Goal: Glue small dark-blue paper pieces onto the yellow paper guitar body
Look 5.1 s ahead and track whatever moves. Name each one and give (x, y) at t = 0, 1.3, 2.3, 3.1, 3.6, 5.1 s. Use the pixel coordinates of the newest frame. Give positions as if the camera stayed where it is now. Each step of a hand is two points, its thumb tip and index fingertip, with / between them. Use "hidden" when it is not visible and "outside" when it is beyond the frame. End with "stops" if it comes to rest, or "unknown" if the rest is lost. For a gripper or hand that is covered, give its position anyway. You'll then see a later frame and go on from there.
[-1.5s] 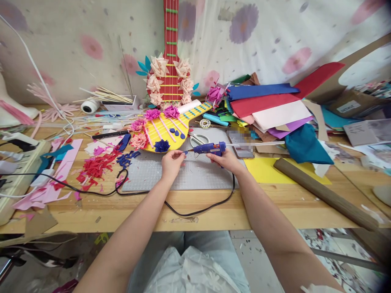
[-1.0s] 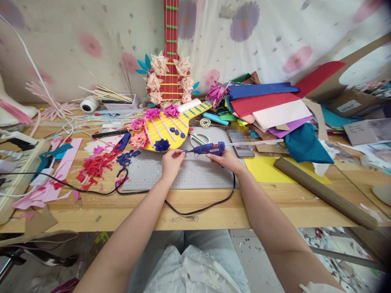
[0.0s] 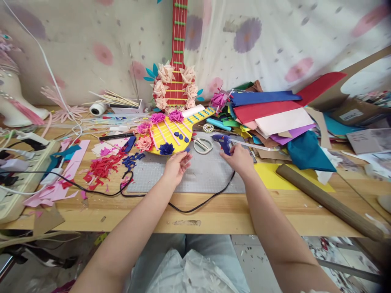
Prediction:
left hand: (186, 153)/(185, 152) (171, 157)/(169, 131) (168, 151)/(169, 129) (169, 154)/(171, 131) (168, 153)/(172, 129) (197, 162)/(195, 157)
right hand: (220, 153)/(228, 152) (177, 159)/(183, 150) (168, 157)/(172, 149) (174, 149)/(174, 148) (179, 147)/(182, 144) (198, 155)/(199, 157)

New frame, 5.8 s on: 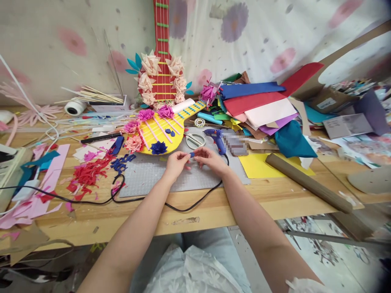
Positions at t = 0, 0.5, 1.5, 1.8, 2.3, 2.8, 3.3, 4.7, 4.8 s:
left hand: (193, 154)/(189, 157) (192, 157)/(189, 152) (186, 155)/(186, 152) (187, 154)/(186, 152) (189, 154)/(185, 153) (189, 155)/(186, 152) stops

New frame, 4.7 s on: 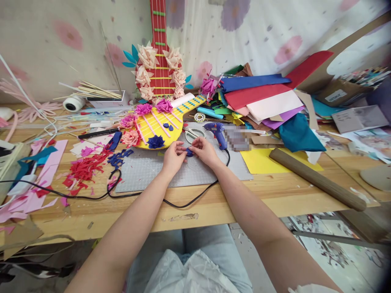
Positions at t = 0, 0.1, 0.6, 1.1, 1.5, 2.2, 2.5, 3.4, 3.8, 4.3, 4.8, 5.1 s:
blue hot glue gun: (217, 132) (217, 132) (217, 132) (217, 132) (217, 132) (217, 132) (218, 131) (215, 140) (211, 144) (208, 146) stops
right hand: (188, 148)/(193, 145) (190, 147)/(194, 144) (192, 148)/(194, 147) (193, 147)/(192, 145) (188, 148)/(190, 148) (195, 148)/(192, 145) (218, 137)/(222, 141) (210, 145)/(212, 150) (204, 150)/(207, 152) (203, 153)/(204, 151) stops

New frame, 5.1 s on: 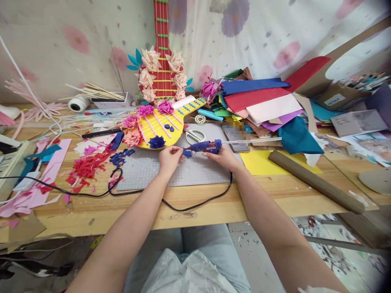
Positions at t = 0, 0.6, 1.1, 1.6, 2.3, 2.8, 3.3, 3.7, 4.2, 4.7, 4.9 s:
blue hot glue gun: (207, 146) (207, 146) (207, 146) (207, 146) (222, 134) (216, 134) stops
small dark-blue paper petal: (184, 151) (184, 150) (184, 151) (184, 151) (185, 151) (151, 130) (142, 141) (141, 143) (152, 146) stops
left hand: (183, 149)/(182, 150) (184, 149)/(182, 150) (184, 149)/(183, 150) (184, 149)/(183, 150) (187, 150)/(184, 150) (151, 130)/(147, 131) (141, 140)/(136, 139) (139, 143)/(133, 139) (147, 147)/(144, 138) (149, 147)/(147, 140) (151, 147)/(148, 140)
right hand: (203, 153)/(203, 151) (203, 153)/(203, 151) (203, 152)/(204, 151) (202, 153)/(203, 152) (216, 136)/(214, 142) (209, 141)/(220, 135) (182, 149)/(193, 138) (149, 146)/(149, 127) (156, 141)/(160, 127) stops

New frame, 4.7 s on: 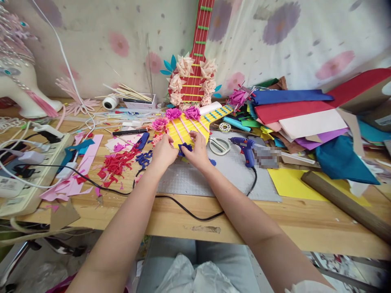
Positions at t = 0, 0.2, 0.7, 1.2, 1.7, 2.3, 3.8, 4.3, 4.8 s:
left hand: (174, 150)/(173, 143) (176, 150)/(174, 143) (178, 147)/(173, 145) (178, 147)/(176, 146) (167, 136)/(160, 130) (206, 166)/(210, 157) (208, 160)/(205, 153) (208, 158)/(205, 154) (211, 161)/(207, 156)
right hand: (183, 147)/(189, 133) (184, 147)/(188, 133) (184, 147)/(187, 135) (186, 141)/(187, 136) (202, 137)/(200, 136) (216, 162)/(212, 156) (210, 156)/(216, 147) (211, 157)/(215, 148) (219, 161)/(218, 151)

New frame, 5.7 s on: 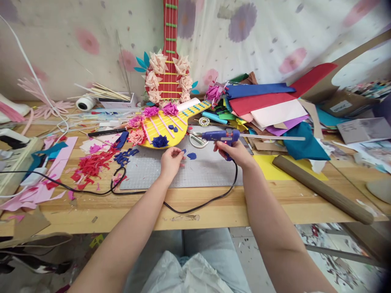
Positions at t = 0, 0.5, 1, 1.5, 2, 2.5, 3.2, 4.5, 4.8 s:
blue hot glue gun: (222, 136) (209, 146) (208, 146) (209, 146) (207, 147) (225, 132) (221, 135) stops
small dark-blue paper petal: (184, 151) (184, 151) (185, 151) (185, 151) (184, 151) (187, 153) (182, 153) (176, 136) (168, 135)
left hand: (185, 151)/(181, 152) (184, 152)/(181, 152) (185, 152)/(182, 152) (185, 153)/(182, 153) (185, 153)/(182, 153) (189, 154)/(184, 154) (177, 152)/(186, 133) (169, 151)/(173, 149) (162, 152)/(169, 146)
right hand: (216, 141)/(216, 149) (204, 153)/(210, 157) (204, 153)/(207, 155) (204, 153)/(210, 156) (204, 155)/(208, 156) (219, 135)/(220, 140) (188, 149)/(192, 141) (178, 135)/(185, 132) (171, 135)/(175, 132)

